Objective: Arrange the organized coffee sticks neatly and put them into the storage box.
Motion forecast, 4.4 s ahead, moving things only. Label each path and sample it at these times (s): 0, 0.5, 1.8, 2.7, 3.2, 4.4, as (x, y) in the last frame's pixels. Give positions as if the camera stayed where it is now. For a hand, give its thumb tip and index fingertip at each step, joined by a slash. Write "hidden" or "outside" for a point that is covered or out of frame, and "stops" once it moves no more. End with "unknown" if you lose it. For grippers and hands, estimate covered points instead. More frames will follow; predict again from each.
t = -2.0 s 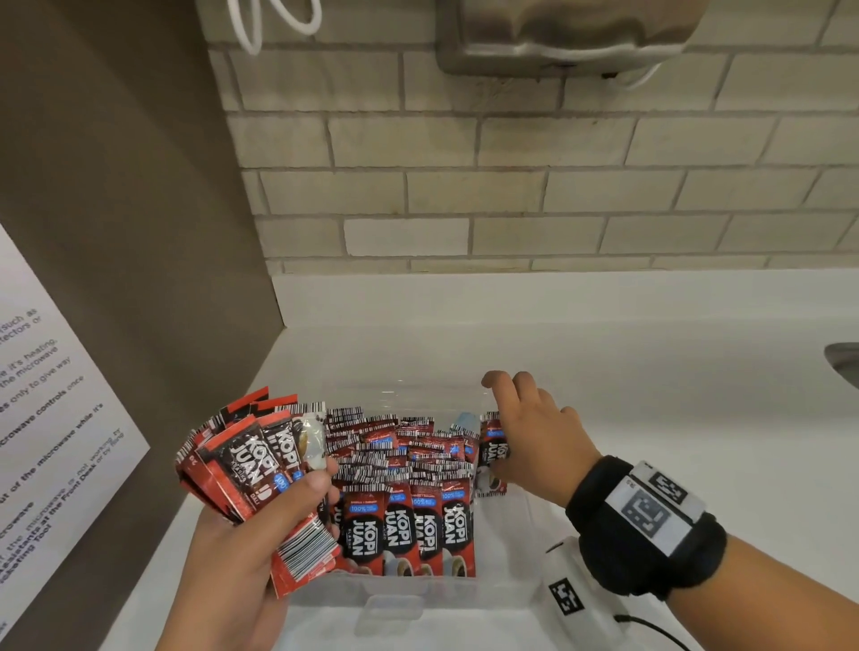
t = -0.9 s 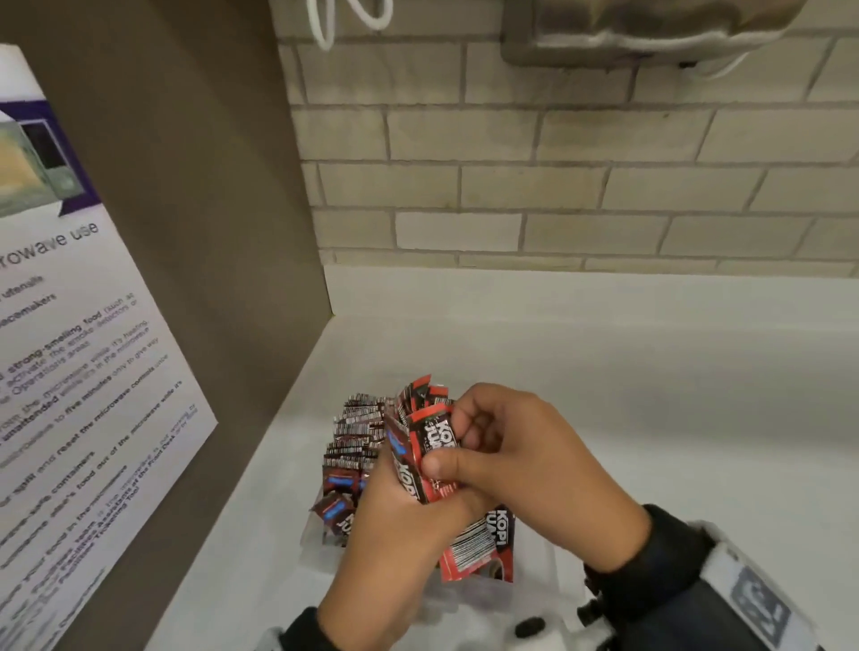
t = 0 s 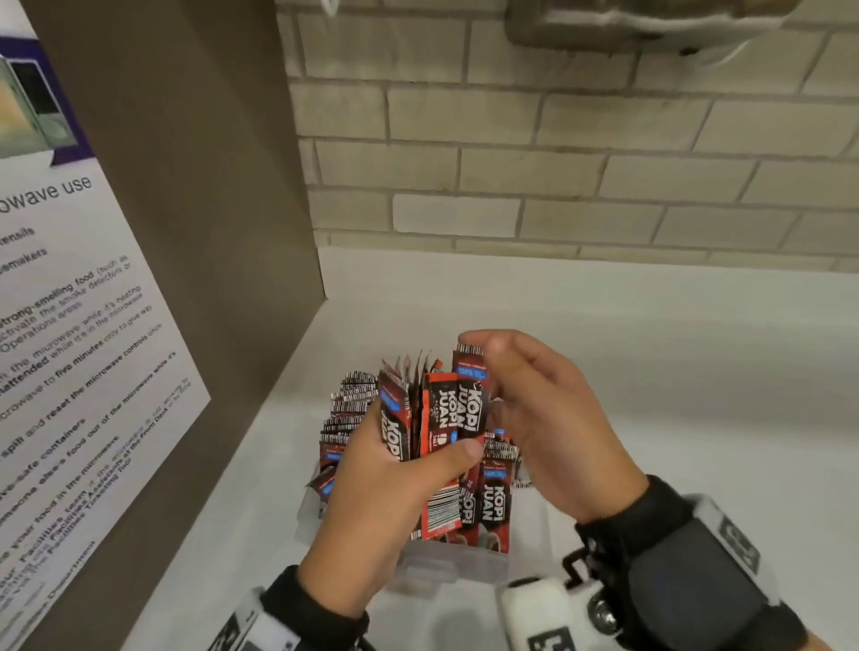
bunch of red coffee sticks: (423, 430) (339, 425) (417, 428) (382, 433) (388, 452) (396, 439)
red Kopi Juan coffee stick: (470, 400) (566, 403) hidden hidden hidden hidden
red Kopi Juan coffee stick: hidden hidden hidden hidden (460, 426) (549, 458)
left hand: (479, 449)/(455, 398) (396, 433)/(384, 387) (498, 476)/(460, 400) (434, 448)/(422, 393) (457, 481)/(446, 424) (453, 460)/(430, 403)
right hand: (482, 344)/(454, 346) (580, 376)/(571, 355) (411, 432)/(435, 408) (415, 405)/(411, 368) (455, 414)/(437, 364) (534, 402)/(550, 389)

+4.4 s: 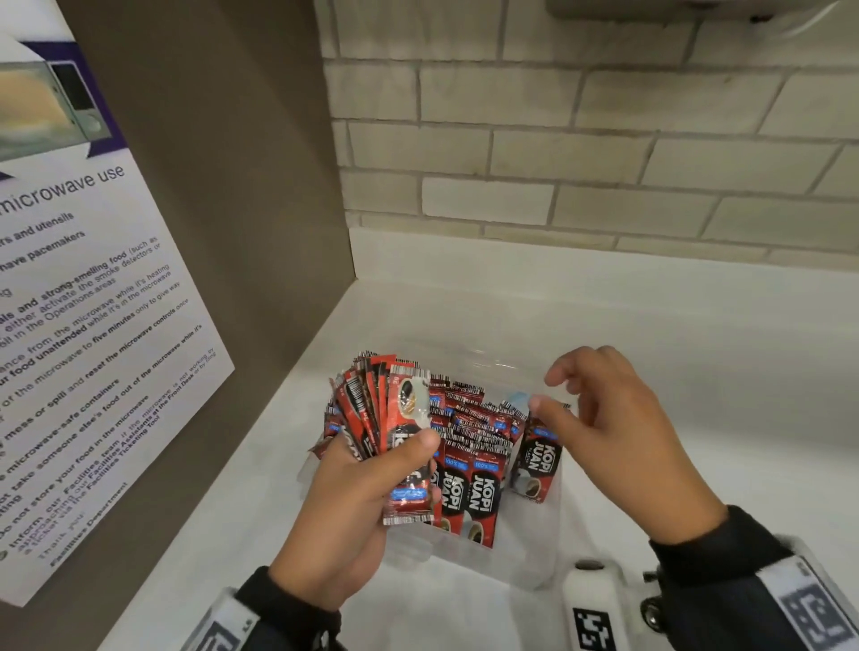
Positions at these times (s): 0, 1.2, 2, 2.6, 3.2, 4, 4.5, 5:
bunch of red coffee sticks: (385, 423) (373, 413) (400, 422) (360, 417) (429, 429) (392, 422) (432, 426) (410, 413)
red Kopi Juan coffee stick: (408, 443) (516, 422) (496, 409) (534, 465) (536, 482) hidden hidden hidden
red Kopi Juan coffee stick: hidden (414, 422) (440, 443) (399, 431) (481, 451) (535, 475) (534, 485) (534, 485)
left hand: (435, 449)/(424, 392) (418, 431)/(417, 387) (444, 456)/(439, 397) (421, 442)/(407, 395) (492, 469)/(476, 413) (417, 419)/(447, 408) (490, 458)/(462, 406) (458, 439)/(444, 398)
right hand: (529, 400)/(545, 388) (529, 382)/(521, 357) (551, 395)/(533, 398) (554, 429)/(533, 416) (468, 420)/(466, 369) (514, 427)/(526, 395) (449, 415)/(467, 410) (497, 400)/(487, 347)

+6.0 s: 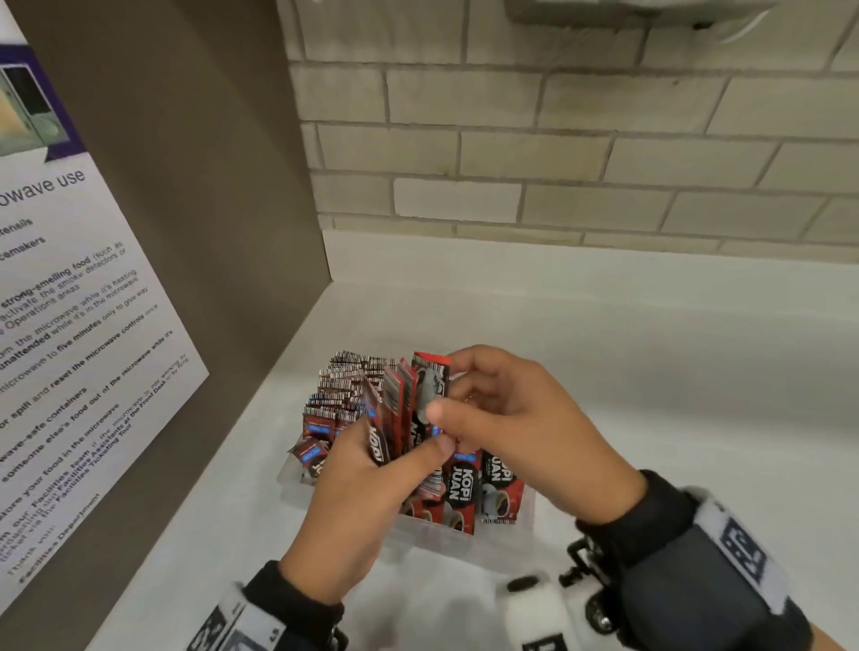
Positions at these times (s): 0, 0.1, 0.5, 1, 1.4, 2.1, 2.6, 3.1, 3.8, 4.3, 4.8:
bunch of red coffee sticks: (407, 419) (399, 419) (363, 411) (387, 415) (389, 416) (373, 414) (390, 434) (373, 424) (375, 409) (331, 404) (381, 413)
red Kopi Juan coffee stick: (432, 419) (433, 425) (444, 427) (478, 404) (472, 411) (501, 485) (502, 489) (502, 489) hidden hidden hidden
red Kopi Juan coffee stick: hidden hidden hidden hidden hidden (399, 422) (448, 414) (463, 436) (507, 465) (502, 471) (509, 488)
left hand: (465, 441)/(443, 402) (452, 438)/(435, 397) (426, 449)/(413, 400) (438, 451)/(428, 402) (441, 445)/(431, 415) (403, 426)/(418, 402) (449, 437)/(442, 410) (438, 460)/(429, 444) (442, 409)/(430, 397) (390, 428)/(365, 402) (406, 418)/(423, 403)
right hand: (421, 403)/(427, 372) (428, 404)/(428, 368) (462, 387)/(449, 346) (518, 403)/(529, 369) (493, 381)/(491, 342) (496, 436)/(484, 402) (449, 385)/(457, 370) (471, 407)/(468, 365) (489, 447)/(460, 379) (515, 455)/(481, 427) (479, 406)/(476, 369)

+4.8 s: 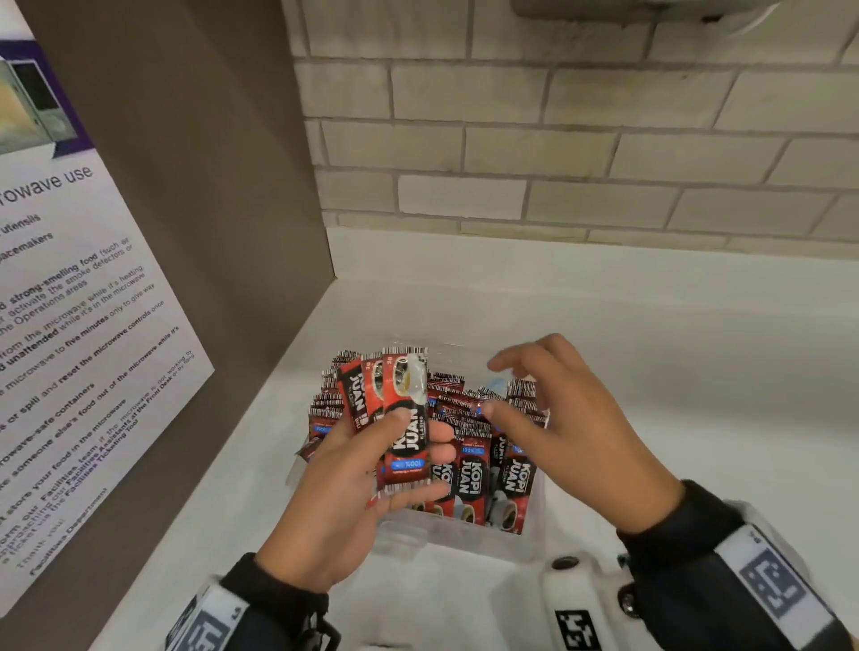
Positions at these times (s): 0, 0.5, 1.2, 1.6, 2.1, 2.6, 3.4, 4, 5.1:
bunch of red coffee sticks: (387, 409) (370, 406) (355, 392) (390, 417) (401, 430) hidden hidden hidden hidden
red Kopi Juan coffee stick: (407, 421) (455, 410) (526, 438) (512, 463) (505, 480) hidden hidden hidden hidden
red Kopi Juan coffee stick: hidden (392, 415) (375, 389) (404, 422) (413, 439) (516, 410) (513, 479) (513, 490) (513, 490)
red Kopi Juan coffee stick: hidden (349, 403) (337, 398) (370, 421) (374, 399) (370, 435) (369, 447) (381, 450) (509, 428)
left hand: (411, 414)/(428, 399) (427, 434)/(429, 401) (392, 398)/(402, 413) (424, 432)/(422, 451) (387, 389)/(454, 438) (405, 430)/(433, 442) (369, 404)/(413, 432) (372, 398)/(423, 429) (442, 448)/(447, 413)
right hand: (484, 403)/(481, 365) (479, 377)/(486, 349) (523, 430)/(496, 384) (530, 484)/(502, 436) (480, 408)/(483, 364) (518, 371)/(513, 345) (510, 449)/(502, 419) (494, 424)/(485, 398) (517, 392)/(489, 366)

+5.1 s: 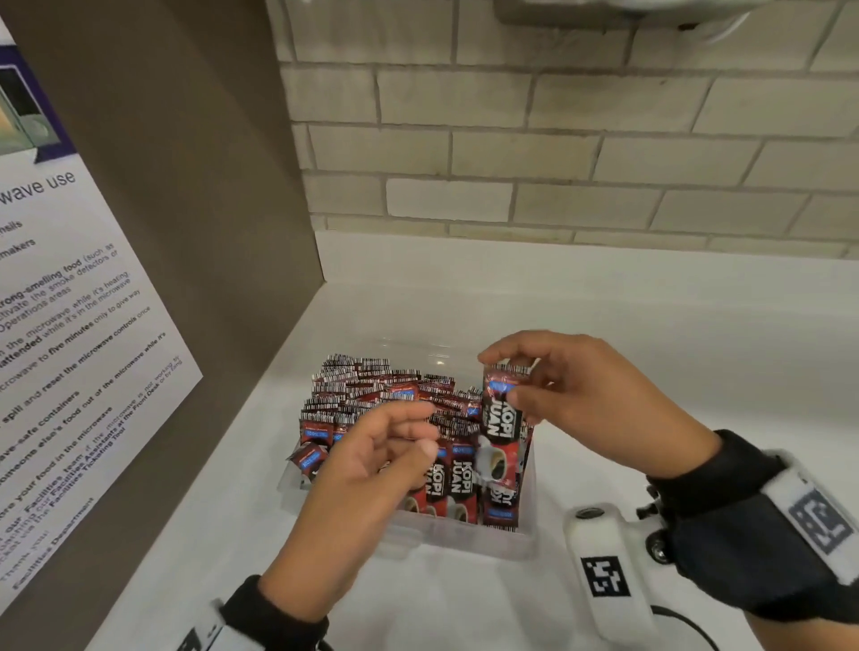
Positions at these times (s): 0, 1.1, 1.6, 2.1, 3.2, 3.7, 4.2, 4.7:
clear plastic storage box: (409, 472) (412, 468) (419, 452) stops
red Kopi Juan coffee stick: (499, 427) (501, 484) hidden hidden hidden hidden hidden hidden
left hand: (433, 448)/(438, 413) (333, 485)/(310, 382) (345, 480)/(331, 392) (346, 466)/(318, 376) (325, 438)/(336, 383) (345, 448)/(309, 366) (326, 423)/(308, 357) (326, 370)/(318, 333)
right hand: (506, 392)/(479, 366) (473, 462)/(519, 390) (485, 432)/(505, 378) (487, 392)/(509, 340) (401, 466)/(393, 448) (480, 412)/(473, 387) (511, 342)/(507, 342) (470, 374)/(477, 382)

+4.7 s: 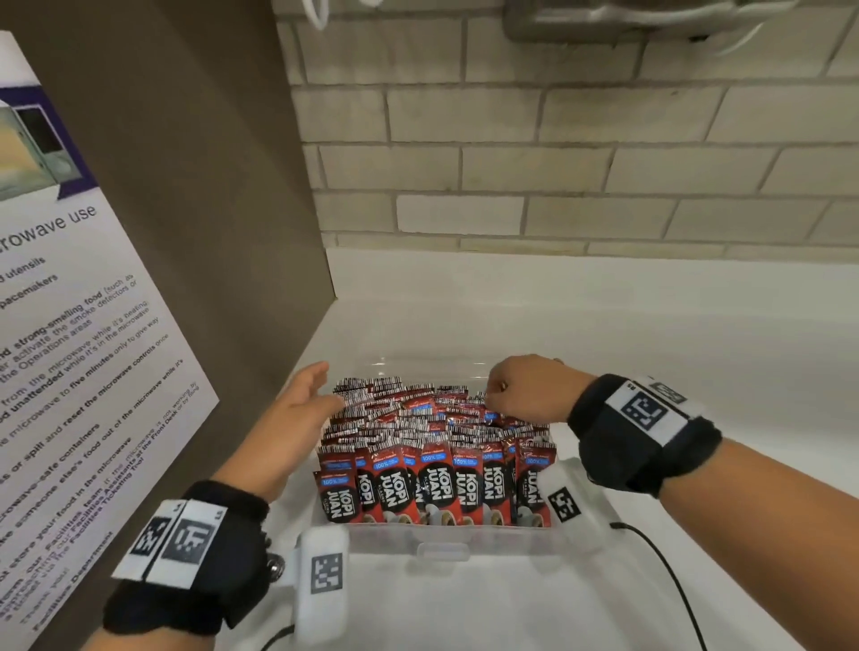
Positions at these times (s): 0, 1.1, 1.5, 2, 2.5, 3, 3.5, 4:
left hand: (342, 392)/(333, 354) (328, 413)/(330, 388) (367, 476)/(351, 395) (352, 444)/(319, 381) (520, 501)/(549, 467) (573, 538)/(568, 489) (491, 479)/(519, 449) (306, 413)/(358, 394)
right hand: (488, 393)/(495, 400) (490, 433)/(494, 419) (488, 435)/(493, 434) (495, 389)/(491, 381) (509, 454)/(511, 405) (538, 401)/(525, 409) (543, 380)/(545, 368) (543, 409)/(511, 389)

